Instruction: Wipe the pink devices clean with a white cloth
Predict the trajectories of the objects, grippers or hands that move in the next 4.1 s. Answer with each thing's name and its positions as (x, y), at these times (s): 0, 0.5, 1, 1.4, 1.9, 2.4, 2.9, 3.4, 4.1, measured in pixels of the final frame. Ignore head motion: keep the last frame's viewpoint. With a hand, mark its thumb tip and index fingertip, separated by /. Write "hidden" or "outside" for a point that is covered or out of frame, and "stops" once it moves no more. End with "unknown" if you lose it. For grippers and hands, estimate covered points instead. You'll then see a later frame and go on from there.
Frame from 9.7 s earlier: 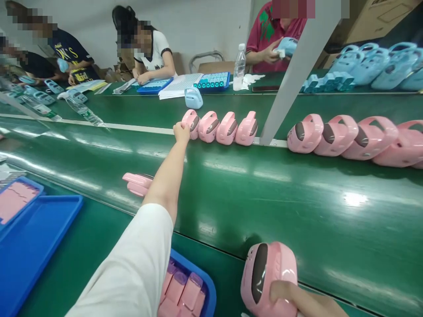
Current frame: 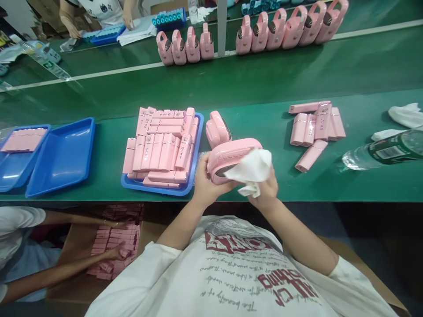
pink speaker with handle: (233, 160) (238, 168) (229, 170) (253, 160) (267, 31) (211, 73) (217, 78) (252, 83) (252, 83)
pink speaker with handle: (217, 130) (217, 130) (217, 130) (217, 130) (217, 130) (217, 130) (217, 130) (220, 138) (222, 154)
white cloth: (252, 170) (280, 160) (247, 161) (313, 161) (317, 162) (321, 163) (241, 96) (241, 116) (225, 173)
pink stick microphone: (311, 156) (311, 156) (311, 156) (313, 152) (316, 149) (313, 144) (234, 89) (264, 92) (264, 92)
left hand: (240, 184)/(217, 154) (244, 185)/(224, 156) (249, 183)/(227, 154) (256, 179)/(235, 150) (263, 63)/(251, 26) (219, 78)/(200, 73) (223, 86)/(216, 90) (223, 127)/(215, 117) (222, 153)/(223, 138)
right hand: (232, 193)/(233, 179) (280, 153)/(278, 152) (250, 185)/(239, 177) (296, 163)/(320, 157) (304, 165)/(312, 167) (312, 159)/(307, 151) (236, 96)/(238, 100) (241, 111)/(239, 114) (222, 186)/(218, 168)

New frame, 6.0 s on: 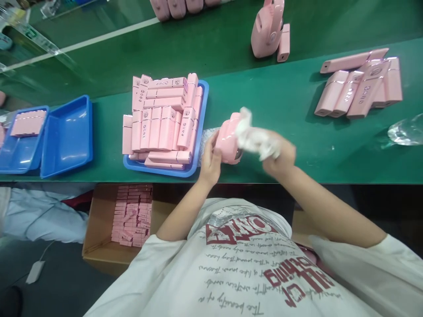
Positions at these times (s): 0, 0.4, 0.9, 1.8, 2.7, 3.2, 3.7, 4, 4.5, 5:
pink speaker with handle: (229, 139) (238, 124) (260, 87) (265, 89) (265, 91) (262, 86) (236, 88) (232, 90) (227, 22) (206, 19)
white cloth: (254, 138) (276, 89) hidden hidden (323, 79) (314, 84) (256, 92) (328, 92) (304, 129) (305, 128)
pink stick microphone: (330, 93) (330, 93) (330, 93) (330, 93) (330, 93) (330, 93) (330, 93) (330, 93) (330, 93) (333, 81)
left hand: (227, 154)/(219, 132) (247, 146)/(225, 120) (268, 111)/(243, 82) (262, 119)/(244, 86) (247, 110)/(257, 98) (240, 103)/(245, 100) (218, 104)/(246, 100) (218, 99)/(233, 101) (241, 53)/(214, 49) (212, 43)/(196, 42)
right hand: (258, 141)/(253, 136) (274, 79)/(270, 83) (292, 76)/(260, 88) (302, 82)/(272, 79) (310, 118)/(305, 89) (294, 117)/(299, 89) (250, 123)/(241, 116) (346, 70)/(334, 81) (312, 104)/(325, 104) (308, 96)/(308, 115)

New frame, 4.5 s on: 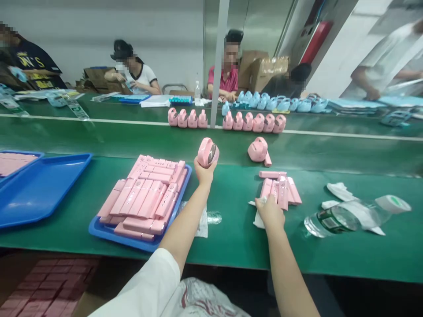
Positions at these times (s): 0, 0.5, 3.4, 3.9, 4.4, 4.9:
pink speaker with handle: (208, 153) (198, 144) (215, 155) stops
white cloth: (259, 214) (259, 213) (228, 191) (230, 181) (263, 173) hidden
pink stick microphone: (266, 189) (267, 187) (226, 159) stops
left hand: (216, 161)/(201, 155) (202, 149)/(192, 146) unknown
right hand: (259, 197)/(268, 198) (256, 192)/(259, 204) (226, 182)/(226, 182) (230, 179)/(231, 177) (270, 180)/(269, 171) unknown

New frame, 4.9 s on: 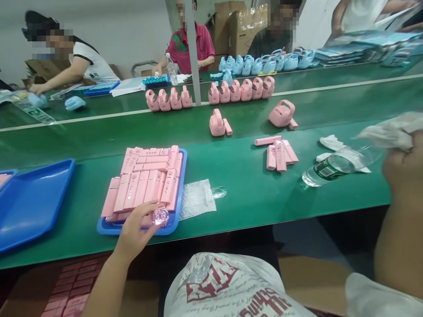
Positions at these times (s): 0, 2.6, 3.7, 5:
white cloth: hidden (251, 153) (229, 165) (204, 196)
pink stick microphone: (157, 217) (213, 194) (208, 196) (210, 188)
left hand: (161, 217)/(160, 206) (189, 178)/(217, 182) (191, 179)/(210, 184) (208, 183)/(221, 185)

